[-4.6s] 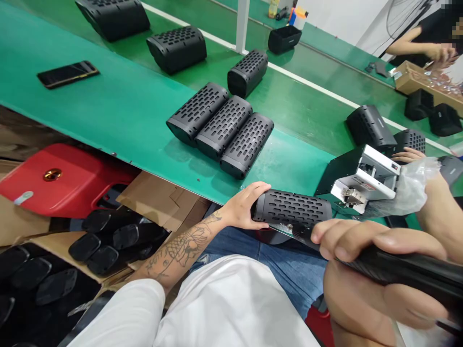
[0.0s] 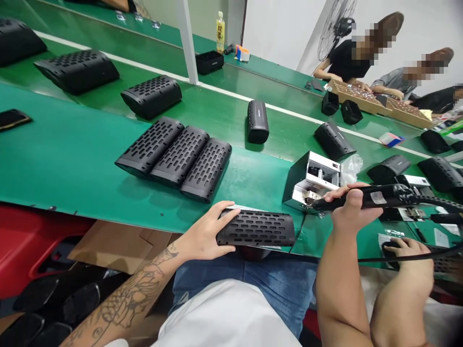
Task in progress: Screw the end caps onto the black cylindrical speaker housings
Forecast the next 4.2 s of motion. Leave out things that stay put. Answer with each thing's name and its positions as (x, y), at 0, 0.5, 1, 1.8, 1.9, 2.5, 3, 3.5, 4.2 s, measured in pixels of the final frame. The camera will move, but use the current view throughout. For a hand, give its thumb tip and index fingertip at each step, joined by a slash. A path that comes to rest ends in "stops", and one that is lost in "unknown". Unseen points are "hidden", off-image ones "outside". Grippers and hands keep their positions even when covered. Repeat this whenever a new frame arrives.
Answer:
black electric screwdriver: (362, 198) (353, 220) (340, 257) (352, 245) (366, 216) (364, 227) (310, 269) (304, 260) (300, 260)
left hand: (230, 245)/(240, 208) (229, 244)/(223, 209) (231, 246)/(224, 209) (233, 246)/(228, 207) (235, 246)/(230, 208) stops

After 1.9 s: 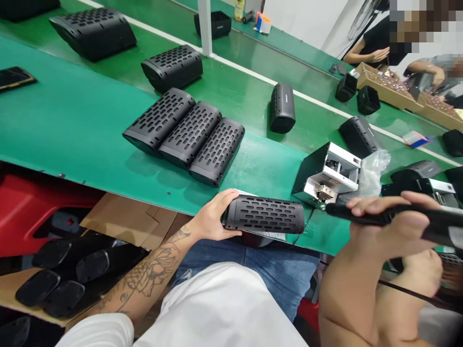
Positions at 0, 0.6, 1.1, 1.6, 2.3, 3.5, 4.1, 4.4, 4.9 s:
black electric screwdriver: (398, 218) (394, 229) (339, 269) (329, 257) (323, 257) (308, 277) (252, 252) (249, 258) (304, 267)
black perforated speaker housing: (263, 215) (265, 215) (264, 216) (265, 217) (265, 217) (264, 217) (253, 215) (252, 215) (258, 219)
left hand: (241, 232)/(239, 194) (242, 233)/(241, 194) (243, 234)/(241, 195) (243, 236)/(241, 195) (243, 236)/(241, 195) (244, 237)/(241, 196) (246, 236)/(243, 197) (246, 237)/(244, 197) (249, 246)/(233, 206)
right hand: (410, 214)/(397, 202) (424, 231)/(405, 211) (349, 296)/(326, 247) (301, 263)/(298, 246) (295, 263)/(294, 247) (300, 306)/(290, 259) (228, 255)/(234, 242) (227, 268)/(226, 252) (292, 275)/(278, 244)

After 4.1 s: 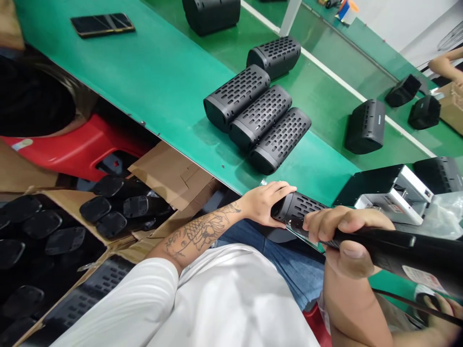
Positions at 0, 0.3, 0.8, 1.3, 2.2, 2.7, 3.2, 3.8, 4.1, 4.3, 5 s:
black electric screwdriver: (387, 251) (373, 254) (447, 285) outside outside outside outside (453, 286) (451, 286) (456, 283) outside
black perforated speaker housing: (304, 211) (303, 211) (310, 216) (302, 233) (308, 208) (311, 209) (309, 209) (309, 208) (309, 209) (309, 208) (314, 211)
left hand: (287, 228)/(297, 190) (287, 228)/(297, 191) (288, 237)/(288, 196) (299, 283)/(312, 284) (326, 242)/(337, 227) (327, 234)/(325, 237) (303, 222)/(318, 208) (302, 220)/(316, 208) (302, 219)/(317, 207) (302, 220)/(318, 208) (285, 215)/(302, 190)
right hand: (343, 244)/(344, 233) (330, 255)/(330, 239) (429, 287)/(394, 251) outside outside unknown

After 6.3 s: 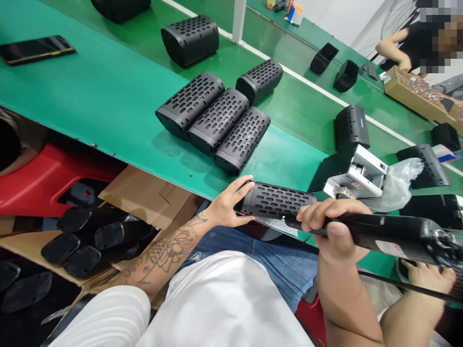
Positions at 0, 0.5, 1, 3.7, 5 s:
black electric screwdriver: (365, 231) (416, 205) (365, 253) outside outside
black perforated speaker housing: (276, 202) (280, 206) (279, 207) (329, 94) (331, 116)
black perforated speaker housing: (243, 140) (243, 140) (243, 140) (243, 140) (275, 203)
left hand: (253, 215)/(254, 184) (255, 219)/(258, 188) (255, 220)/(259, 190) (333, 103)/(325, 99) (253, 209)/(282, 206)
right hand: (331, 224)/(331, 218) (408, 187)/(415, 194) (408, 273)/(380, 240) (438, 196)/(453, 196) (421, 281)/(423, 263)

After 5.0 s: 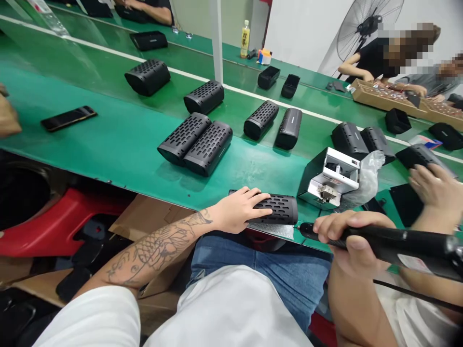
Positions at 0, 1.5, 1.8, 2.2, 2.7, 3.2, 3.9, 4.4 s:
black electric screwdriver: (380, 244) (379, 183) (376, 188) (327, 225) (305, 216) (308, 217) (378, 191) hidden
left hand: (246, 217)/(271, 211) (253, 221)/(274, 214) (245, 227)/(253, 194) (245, 230)/(243, 189) (246, 230)/(245, 189) (245, 228)/(243, 190) (246, 228)/(244, 192) (249, 230)/(245, 190)
right hand: (350, 239)/(352, 227) (364, 175)/(371, 179) (363, 182)/(368, 186) (318, 229)/(321, 218) (277, 219)/(285, 218) (283, 220)/(289, 215) (361, 179)/(370, 181) unknown

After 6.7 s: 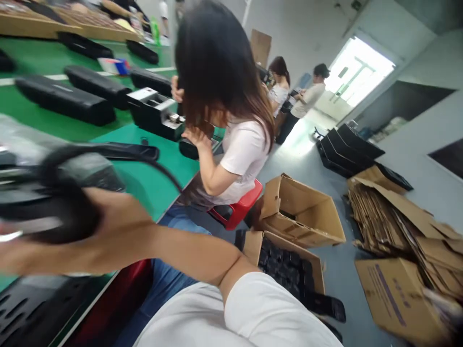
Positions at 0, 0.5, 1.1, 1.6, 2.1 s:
black perforated speaker housing: (43, 308) (43, 308) (43, 308) (45, 322) (45, 323)

